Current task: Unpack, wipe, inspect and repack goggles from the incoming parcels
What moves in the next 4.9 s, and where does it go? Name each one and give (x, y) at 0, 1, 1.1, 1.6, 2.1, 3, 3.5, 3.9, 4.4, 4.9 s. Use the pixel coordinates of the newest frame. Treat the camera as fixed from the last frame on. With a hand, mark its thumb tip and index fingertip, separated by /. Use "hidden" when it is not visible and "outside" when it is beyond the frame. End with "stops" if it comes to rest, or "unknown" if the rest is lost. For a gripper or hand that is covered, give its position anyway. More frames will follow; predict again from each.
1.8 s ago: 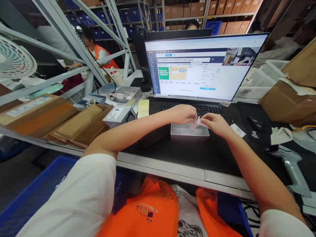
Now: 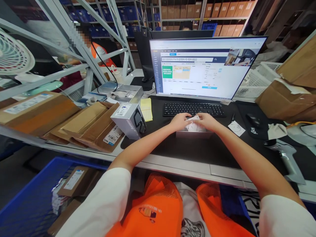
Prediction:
white folded leaflet: (193, 124) (193, 124) (192, 124) (189, 128) (188, 128) (188, 129) (189, 130) (189, 130) (189, 131) (200, 125)
black zippered goggle case: (156, 133) (156, 133) (156, 133) (156, 133) (156, 133) (156, 133) (156, 133) (156, 133) (156, 133) (164, 131)
left hand: (191, 122)/(191, 117) (187, 120)/(190, 114) (187, 119)/(189, 114) (185, 124)/(185, 120) (184, 129)/(184, 127) (185, 134)/(183, 131) (184, 134)/(183, 131) (184, 134)/(183, 131) (184, 134)/(184, 130) (171, 123)/(170, 118)
right hand: (193, 121)/(195, 121) (192, 123)/(190, 122) (191, 122)/(193, 124) (188, 127)/(190, 129) (189, 126)/(189, 127) (193, 132)/(194, 131) (194, 131)/(191, 131) (193, 128)/(188, 128) (193, 129)/(187, 131) (213, 123)/(210, 122)

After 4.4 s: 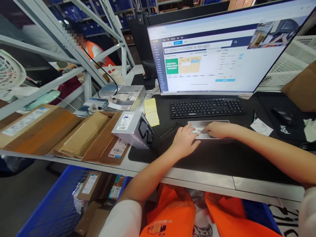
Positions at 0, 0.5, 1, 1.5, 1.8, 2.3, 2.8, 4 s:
white open box tray: (209, 132) (212, 132) (210, 131) (224, 126) (228, 127) stops
white folded leaflet: (202, 134) (214, 127) stops
black zippered goggle case: (167, 137) (174, 137) (175, 129) (185, 137) (184, 138) (187, 145) (188, 148) (193, 150)
white paper slip: (262, 127) (262, 127) (262, 127) (262, 127) (262, 127) (262, 127) (258, 125) (273, 128)
left hand: (199, 141)/(198, 136) (183, 130)/(180, 123) (176, 137)/(175, 118) (183, 149)/(192, 126) (184, 148)/(191, 130) (190, 155)/(198, 138) (214, 139)/(216, 130) (185, 158)/(188, 141)
right hand: (208, 132)/(201, 134) (235, 125)/(230, 124) (221, 140)/(224, 121) (236, 136)/(241, 116) (247, 131)/(248, 117) (238, 141)/(232, 143) (253, 127)/(261, 120) (220, 153)/(214, 147)

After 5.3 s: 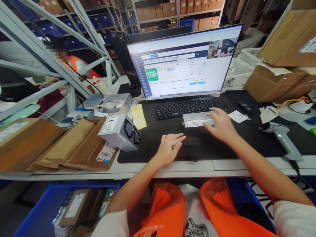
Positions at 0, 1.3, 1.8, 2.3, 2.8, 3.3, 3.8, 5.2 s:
white open box tray: (198, 120) (183, 116) stops
black zippered goggle case: (187, 147) (189, 137) (182, 140) (185, 135) (190, 138) (186, 141) (180, 108) (182, 111)
grey pouch with blue drawstring: hidden hidden hidden (176, 135) (229, 108) (244, 105) (230, 108) (197, 130)
left hand: (181, 142)/(186, 138) (164, 125)/(178, 122) (172, 132)/(176, 137) (176, 141)/(175, 126) (177, 146)/(178, 129) (182, 154)/(179, 142) (177, 120)/(168, 120) (198, 127)/(200, 121)
right hand: (204, 124)/(205, 119) (197, 142)/(201, 144) (178, 139)/(177, 137) (179, 133)/(183, 134) (230, 110)/(231, 108) (240, 103)/(243, 107) (226, 105)/(232, 112) (204, 126)/(205, 124)

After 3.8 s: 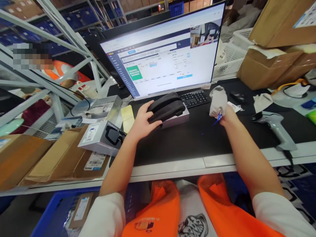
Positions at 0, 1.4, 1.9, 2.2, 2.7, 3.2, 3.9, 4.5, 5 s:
grey pouch with blue drawstring: (218, 102) (176, 132) (176, 135) (175, 134) (179, 134) (206, 112) (170, 108) (173, 110) (173, 110)
purple mirrored goggles: hidden hidden hidden hidden hidden hidden (214, 112) (195, 123) (184, 127)
translucent white protective sleeve: hidden hidden hidden hidden hidden (232, 99) (215, 111) (195, 122) (183, 127)
left hand: (162, 122)/(153, 123) (181, 128)/(184, 122) (178, 134)/(174, 135) (179, 127)/(180, 127) (186, 128)/(187, 126) (183, 123)/(187, 124) (175, 117)/(171, 110) (193, 140)/(186, 118) (176, 138)/(174, 124)
right hand: (215, 99)/(221, 106) (191, 125)/(191, 124) (189, 129)/(193, 132) (188, 128)/(186, 134) (186, 127)/(183, 128) (235, 99)/(230, 96) (233, 100)/(229, 99) (206, 105)/(200, 108) (196, 118)/(194, 118)

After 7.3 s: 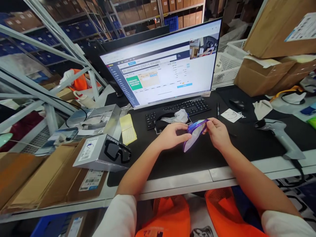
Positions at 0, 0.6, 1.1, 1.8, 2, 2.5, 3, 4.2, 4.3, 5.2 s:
purple mirrored goggles: (196, 130) (191, 120) (177, 110) (126, 92) (121, 93) (125, 96) (171, 118) (155, 107) (157, 108) (161, 126)
frosted lens film strip: (193, 138) (183, 131) (204, 129) (166, 118) (160, 120) (168, 126) hidden (174, 122) (174, 122) hidden
pale cleaning cloth: (262, 109) (262, 109) (262, 109) (262, 109) (262, 109) (262, 109) (262, 109) (261, 107) (261, 107) (187, 128)
left hand: (193, 137)/(191, 132) (178, 124)/(181, 125) (178, 122)/(179, 117) (128, 109)/(133, 102) (127, 109)/(129, 102) (126, 108)/(135, 102) (159, 107)/(171, 120) (148, 111)/(142, 98) (148, 113)/(143, 98) (161, 124)/(165, 107)
right hand: (206, 122)/(204, 124) (215, 118)/(210, 129) (214, 120)/(216, 128) (171, 123)/(168, 122) (164, 122)/(167, 128) (178, 122)/(174, 121) (195, 95)/(191, 99) unknown

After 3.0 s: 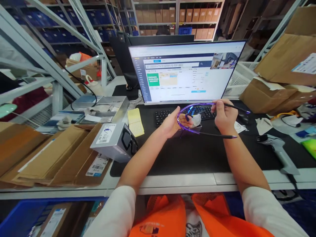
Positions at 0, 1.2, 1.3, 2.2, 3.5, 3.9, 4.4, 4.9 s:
purple mirrored goggles: (190, 117) (178, 104) (180, 106) (186, 121) (192, 122) stops
pale cleaning cloth: (264, 125) (262, 123) (262, 123) (196, 130) (202, 134) (205, 131) (204, 130) (205, 129)
left hand: (182, 104)/(189, 119) (171, 106)/(169, 93) (171, 108)/(171, 94) (184, 120)/(194, 105) (186, 123)/(192, 113) (187, 122)/(192, 111) stops

